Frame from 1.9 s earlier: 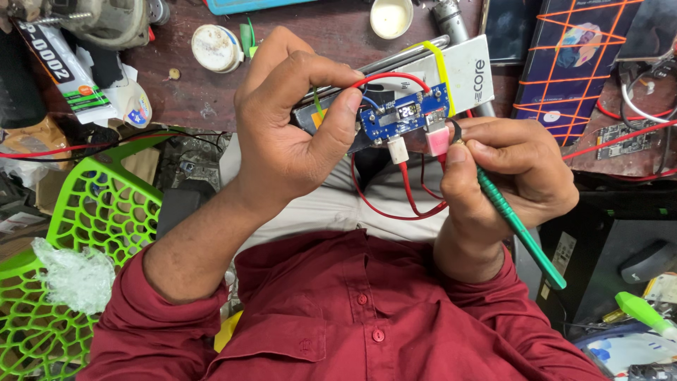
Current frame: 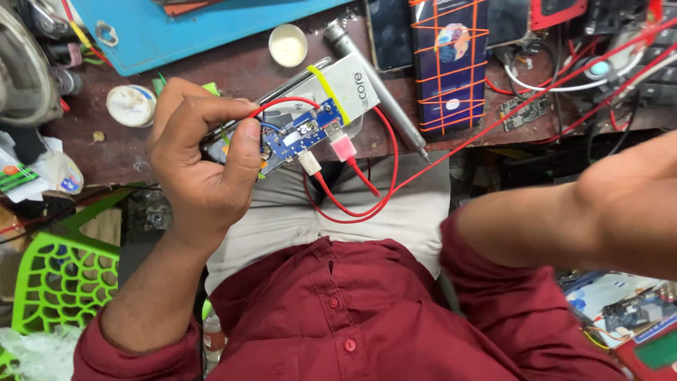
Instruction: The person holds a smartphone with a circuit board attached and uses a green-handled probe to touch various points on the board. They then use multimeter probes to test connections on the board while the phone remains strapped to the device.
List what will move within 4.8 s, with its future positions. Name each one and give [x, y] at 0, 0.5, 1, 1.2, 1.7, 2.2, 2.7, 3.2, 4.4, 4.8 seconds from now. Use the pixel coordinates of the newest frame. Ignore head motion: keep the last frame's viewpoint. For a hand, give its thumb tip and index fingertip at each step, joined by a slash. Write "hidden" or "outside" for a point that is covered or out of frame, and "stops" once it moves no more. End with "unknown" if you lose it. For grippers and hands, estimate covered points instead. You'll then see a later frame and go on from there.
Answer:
green-handled hooked tool: hidden [482, 199] [471, 171] [471, 167] [471, 166] [484, 157] [494, 163] [494, 177] [332, 280] [501, 186]

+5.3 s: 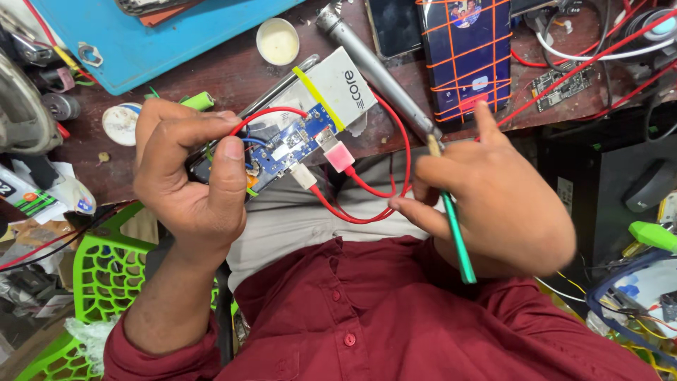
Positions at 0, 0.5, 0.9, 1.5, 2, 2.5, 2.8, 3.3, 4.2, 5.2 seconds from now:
box with strapped smartphone and circuit board: [286, 125] [286, 126] [287, 125] [289, 124] [292, 119] [299, 128] [294, 124] [284, 142] [285, 140] [277, 153]
green-handled hooked tool: [449, 203] [668, 248] [670, 250] [544, 86] [517, 155] [445, 127] [430, 129] [480, 255] [410, 154] [465, 175]
left hand: [234, 139]/[228, 129] [235, 139]/[228, 130] [238, 139]/[229, 127] [238, 137]/[232, 129] [250, 132]/[243, 123] [260, 145]/[248, 134] [251, 140]/[243, 128] [234, 145]/[224, 127] [245, 182]/[243, 172] [280, 215]/[225, 149]
right hand: [404, 210]/[435, 201] outside/[629, 86] outside/[606, 74] [519, 43]/[513, 34] [452, 128]/[478, 96] [371, 107]/[420, 118] [366, 99]/[404, 118] [497, 249]/[455, 180] [355, 137]/[392, 138] [422, 148]/[430, 108]

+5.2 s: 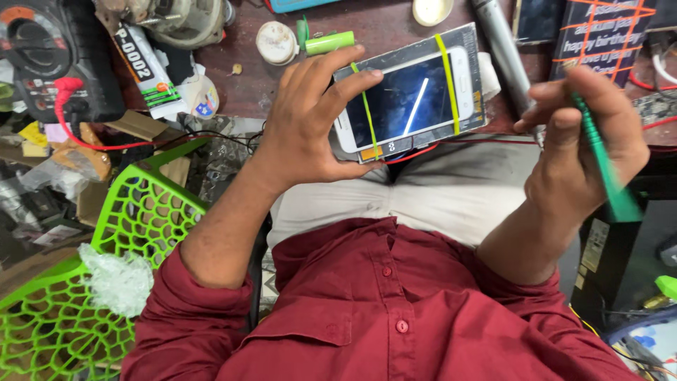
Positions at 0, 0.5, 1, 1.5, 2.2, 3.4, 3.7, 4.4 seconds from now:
box with strapped smartphone and circuit board: [409, 97] [410, 95] [411, 95] [429, 125] [463, 169] [434, 120] [432, 117] [430, 114]
left hand: [378, 163]/[376, 77] [378, 159]/[364, 84] [367, 158]/[363, 84] [377, 173]/[378, 173] [398, 206]/[391, 225] [373, 175]/[348, 97] [372, 169]/[349, 94] [386, 183]/[357, 101]
right hand: [569, 113]/[570, 86] outside [464, 20]/outside [447, 176]/[459, 52] [475, 212]/[511, 122] [521, 159]/[482, 72] [517, 155]/[479, 70] [543, 132]/[480, 64]

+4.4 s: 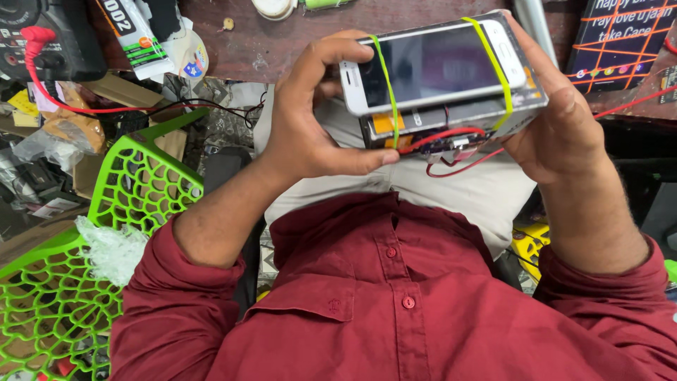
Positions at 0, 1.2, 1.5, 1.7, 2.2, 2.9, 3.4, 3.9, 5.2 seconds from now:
box with strapped smartphone and circuit board: [442, 79] [445, 70] [445, 72] [446, 69] [456, 54] [468, 32] stops
left hand: [391, 155]/[362, 60] [384, 129]/[352, 42] [386, 129]/[353, 44] [386, 130]/[351, 45] [392, 114]/[356, 7] [131, 11]/[138, 40] unknown
right hand: [571, 97]/[500, 22] [444, 163]/[601, 49] [439, 151]/[580, 57] [440, 147]/[582, 43] [481, 125]/[588, 22] [503, 99]/[514, 75] [520, 96]/[561, 67] [433, 278]/[453, 268] [292, 306]/[266, 257]

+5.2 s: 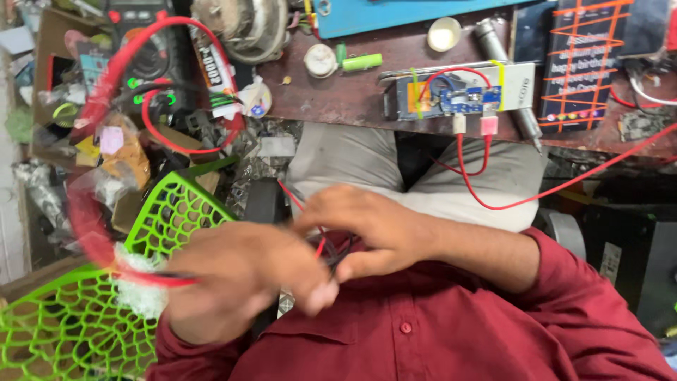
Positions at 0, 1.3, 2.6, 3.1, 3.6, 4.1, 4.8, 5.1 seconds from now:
gray multimeter probe with red lead: [227, 282] [87, 285] [395, 133] [393, 133] [426, 152] [440, 142] stops
gray multimeter probe with black lead: hidden hidden [599, 131] [588, 141] [574, 148] [555, 125] stops
left hand: [266, 282]/[289, 288] [34, 356]/[55, 248] [459, 128]/[436, 95] [461, 127]/[437, 96] [477, 119]/[458, 95] [476, 118]/[459, 94] stops
right hand: [328, 272]/[309, 237] [655, 314]/[622, 264] [540, 106]/[545, 95] [525, 100]/[531, 97] [521, 100]/[527, 100] [534, 108]/[529, 104] stops

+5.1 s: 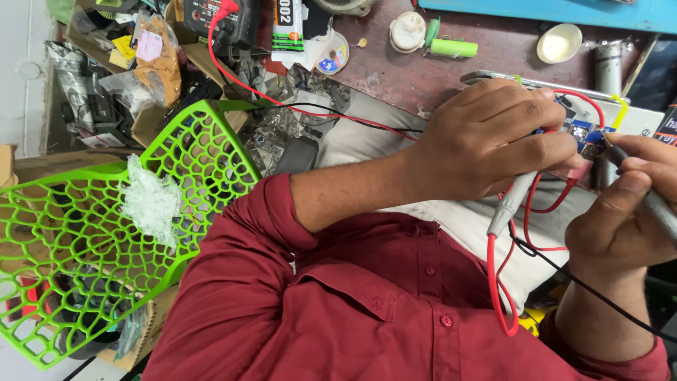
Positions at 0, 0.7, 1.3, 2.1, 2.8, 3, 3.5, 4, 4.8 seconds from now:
gray multimeter probe with red lead: [523, 182] [518, 175] [514, 177] [516, 182] [495, 192] [502, 186] [491, 193] [490, 187] [486, 193]
gray multimeter probe with black lead: [656, 205] [667, 211] [673, 227] outside outside [667, 217] [644, 237] [647, 239] [626, 246]
left hand: [571, 169]/[568, 144] [572, 166]/[569, 138] [575, 169]/[572, 140] [569, 173]/[572, 147] [554, 174]/[556, 145] [554, 166]/[555, 143] [551, 161]/[562, 143] [557, 155]/[563, 143] [560, 167]/[551, 149]
right hand: [640, 178]/[632, 171] [641, 173]/[638, 170] [637, 166]/[645, 168] [639, 167]/[646, 170] [639, 168]/[648, 168] [636, 172]/[642, 167] [617, 167]/[633, 164] [617, 167]/[637, 168] [605, 170]/[623, 170]

